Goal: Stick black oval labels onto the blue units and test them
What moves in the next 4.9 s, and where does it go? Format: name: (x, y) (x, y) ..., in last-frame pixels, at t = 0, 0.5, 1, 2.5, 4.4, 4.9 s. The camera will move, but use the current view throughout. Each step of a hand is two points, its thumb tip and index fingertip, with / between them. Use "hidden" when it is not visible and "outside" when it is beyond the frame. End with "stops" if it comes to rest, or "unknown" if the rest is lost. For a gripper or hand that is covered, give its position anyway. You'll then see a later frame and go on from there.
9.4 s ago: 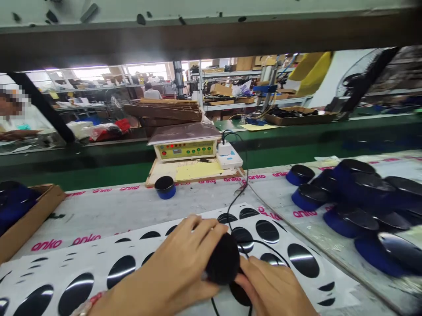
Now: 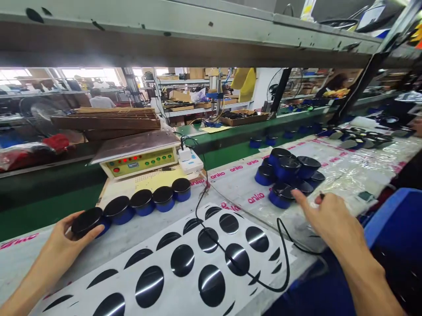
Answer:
black test cable: (244, 270) (242, 260) hidden (175, 254) hidden (265, 227)
blue unit with black top: (282, 195) (271, 196) (126, 308) (142, 313) (130, 234) (180, 204)
left hand: (97, 215)/(82, 213) (137, 310)/(143, 294) (90, 290)/(137, 265) (133, 314)/(145, 261) (146, 238)/(146, 206) (183, 222)/(189, 201)
right hand: (299, 191)/(312, 202) (267, 193)/(288, 202) unknown

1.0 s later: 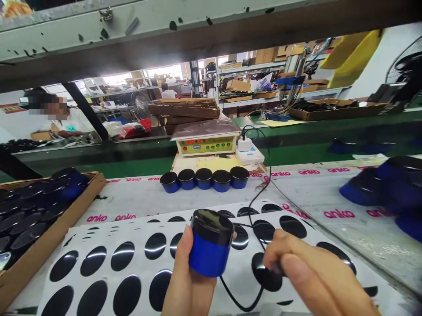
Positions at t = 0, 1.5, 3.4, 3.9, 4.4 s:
black test cable: hidden (246, 225) hidden (349, 253) (286, 205)
blue unit with black top: (211, 243) (222, 252) (206, 196) (244, 188) (241, 191)
blue unit with black top: hidden hidden hidden outside (265, 279)
left hand: (190, 219)/(214, 219) (222, 248)/(216, 221) (216, 204)/(220, 179) (244, 205)/(253, 188) unknown

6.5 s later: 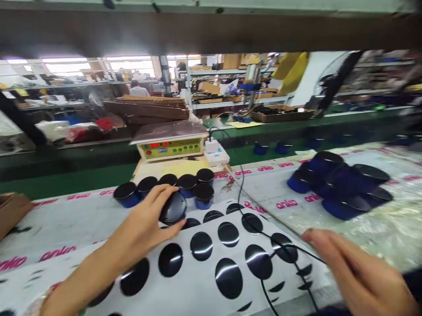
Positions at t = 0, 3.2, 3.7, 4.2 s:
black test cable: (254, 230) (237, 220) (261, 215) hidden
blue unit with black top: (171, 208) (177, 201) stops
blue unit with black top: hidden (139, 222) (152, 205) (152, 205)
blue unit with black top: hidden (239, 148) (244, 143) outside
left hand: (181, 219)/(182, 194) (156, 234)/(150, 204) (144, 223)/(144, 204) (156, 278)/(201, 246)
right hand: (329, 229)/(322, 240) (253, 214)/(250, 222) (240, 139)/(248, 139) unknown

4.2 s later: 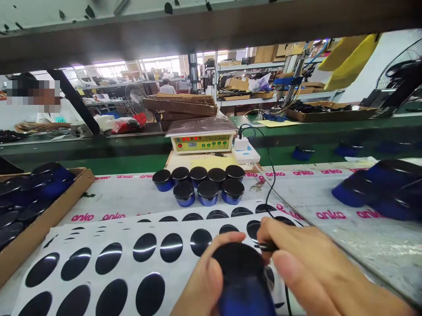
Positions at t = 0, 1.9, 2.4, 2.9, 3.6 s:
black test cable: hidden hidden (299, 232) (268, 158) (257, 216)
blue unit with black top: (243, 281) (214, 276) (165, 195) stops
blue unit with black top: (303, 154) (303, 154) (293, 146) (245, 229) (202, 267)
left hand: (212, 252)/(245, 237) (207, 274)/(208, 228) (168, 197)/(158, 178) (225, 240)/(222, 215) (182, 246)/(207, 225)

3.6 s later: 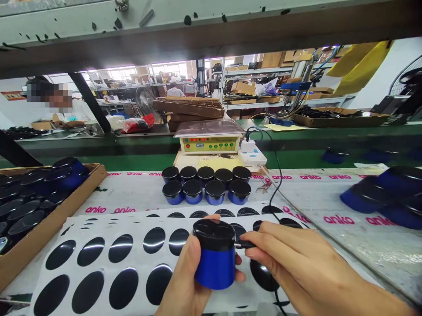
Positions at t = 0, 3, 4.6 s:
black test cable: (272, 204) (299, 174) (299, 174)
blue unit with black top: (206, 175) (206, 175) (203, 162)
blue unit with black top: (215, 254) (261, 185) (261, 185)
left hand: (197, 233)/(217, 219) (220, 271)/(216, 233) (189, 200)/(190, 176)

